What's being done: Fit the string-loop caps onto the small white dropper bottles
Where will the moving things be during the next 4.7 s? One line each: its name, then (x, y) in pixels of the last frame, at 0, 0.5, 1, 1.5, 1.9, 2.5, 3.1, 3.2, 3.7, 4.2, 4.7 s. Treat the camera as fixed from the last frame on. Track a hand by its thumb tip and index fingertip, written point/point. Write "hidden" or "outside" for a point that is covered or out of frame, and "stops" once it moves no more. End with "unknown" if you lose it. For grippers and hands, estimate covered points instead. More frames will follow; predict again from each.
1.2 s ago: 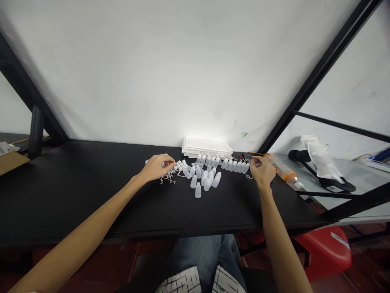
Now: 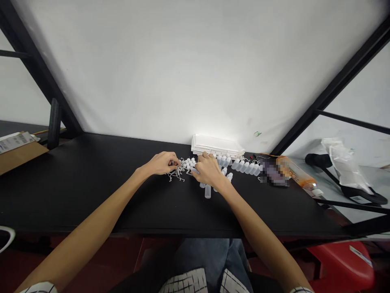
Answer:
small translucent dropper bottle: (195, 170) (197, 163) (199, 156) (197, 155) (196, 155) (196, 162) (195, 153) (194, 154) (196, 152) (193, 157) (191, 156)
short white string loop: hidden (182, 162) (181, 156) (181, 156) (181, 157) (182, 157) (183, 151) (183, 152) (182, 152) (185, 151) (185, 149)
left hand: (177, 166)/(181, 167) (183, 162)/(181, 164) (181, 153)/(181, 154) (179, 151)/(181, 152) (180, 154)/(182, 156) (181, 153)/(181, 155) (181, 147)/(180, 148) (181, 148)/(180, 148) (182, 148)/(182, 144) (185, 150)/(186, 149) (186, 147)/(186, 153)
right hand: (193, 172)/(198, 170) (194, 163)/(198, 164) (196, 156)/(199, 157) (195, 156)/(197, 158) (195, 157)/(196, 159) (192, 161)/(193, 160) (196, 154)/(194, 155) (195, 154)/(193, 155) (195, 154)/(194, 148) (190, 158)/(189, 154) (190, 158)/(188, 153)

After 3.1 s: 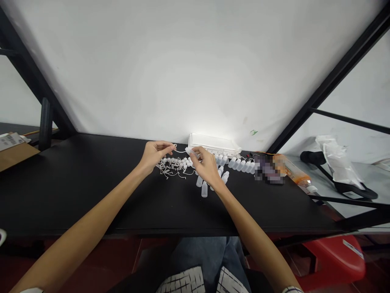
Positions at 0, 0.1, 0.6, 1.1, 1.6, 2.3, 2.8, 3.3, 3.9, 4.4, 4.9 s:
short white string loop: (179, 151) (178, 151) (178, 152) (181, 150) (180, 148) (182, 147) (183, 146) (184, 148) (187, 153) (187, 155) (185, 157)
left hand: (176, 146)/(176, 147) (176, 147)/(176, 148) (177, 147)/(177, 143) (180, 149)/(181, 148) (181, 146)/(181, 153) (183, 149)/(184, 147) (181, 147)/(185, 147) (185, 152)/(187, 149) (187, 156)/(191, 152) (189, 159)/(193, 154) (190, 160)/(193, 155)
right hand: (191, 153)/(189, 154) (190, 153)/(188, 154) (190, 153)/(190, 147) (186, 157)/(184, 153) (185, 157)/(183, 152) (185, 156)/(186, 152) (185, 155)/(186, 151) (183, 158)/(185, 153) (188, 153)/(183, 152) (188, 156)/(183, 157) (185, 155)/(180, 157)

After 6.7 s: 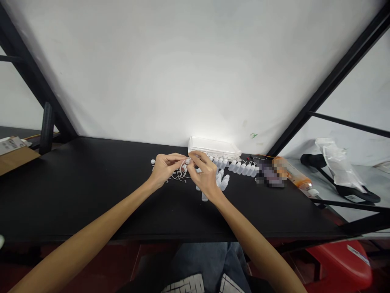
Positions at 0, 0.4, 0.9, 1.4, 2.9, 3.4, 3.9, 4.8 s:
left hand: (189, 161)/(191, 160) (187, 161)/(191, 163) (187, 161)/(190, 165) (188, 164)/(192, 166) (185, 164)/(187, 169) (190, 162)/(194, 160) (190, 160)/(192, 152) (187, 160)/(191, 159)

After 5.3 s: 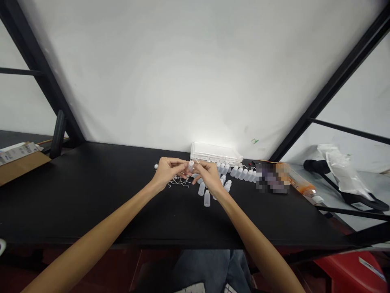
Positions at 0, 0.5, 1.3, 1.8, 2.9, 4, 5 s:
left hand: (190, 164)/(192, 165) (193, 169)/(194, 160) (194, 170)/(195, 155) (194, 170)/(198, 159) (194, 169)/(197, 165) stops
right hand: (192, 163)/(187, 167) (195, 163)/(193, 169) (197, 164)/(188, 167) (197, 166)/(189, 168) (196, 168)/(195, 169) (192, 165)/(190, 171) (196, 168)/(192, 170)

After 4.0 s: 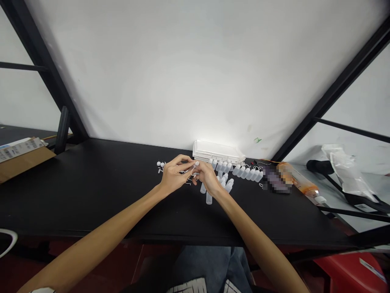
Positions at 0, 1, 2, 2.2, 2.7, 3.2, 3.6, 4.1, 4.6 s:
small translucent dropper bottle: (195, 167) (195, 167) (192, 166) (190, 161) stops
short white string loop: hidden hidden (194, 158) (191, 150) (198, 157) (198, 161) stops
left hand: (195, 166)/(199, 163) (196, 168)/(197, 163) (194, 162)/(195, 159) (192, 159)/(192, 155) (194, 163)/(196, 155) (195, 165)/(196, 157) (196, 167)/(197, 157) (193, 167)/(195, 160) (193, 165)/(196, 161)
right hand: (195, 163)/(192, 169) (199, 166)/(194, 168) (198, 163)/(192, 166) (191, 166)/(188, 170) (197, 161)/(197, 153) (194, 166)/(192, 165) stops

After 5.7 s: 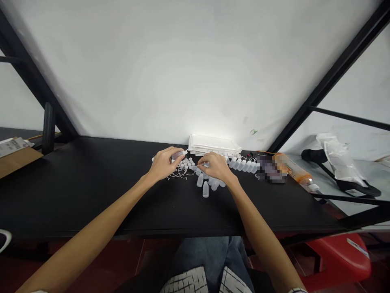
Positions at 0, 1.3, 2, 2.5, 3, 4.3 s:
short white string loop: (188, 151) (183, 143) (177, 148) (179, 148) (180, 148) (182, 150)
small white bottle cap: hidden hidden (185, 165) (185, 157) (182, 157) (184, 161)
left hand: (184, 155)/(184, 152) (178, 149)/(180, 147) (179, 147)/(176, 152) (180, 149)/(176, 154) (181, 149)/(177, 155) (184, 151)/(180, 156)
right hand: (200, 165)/(199, 167) (190, 162)/(188, 165) (191, 162)/(186, 165) (188, 154)/(187, 153) (184, 157)/(182, 155) (183, 153)/(186, 168)

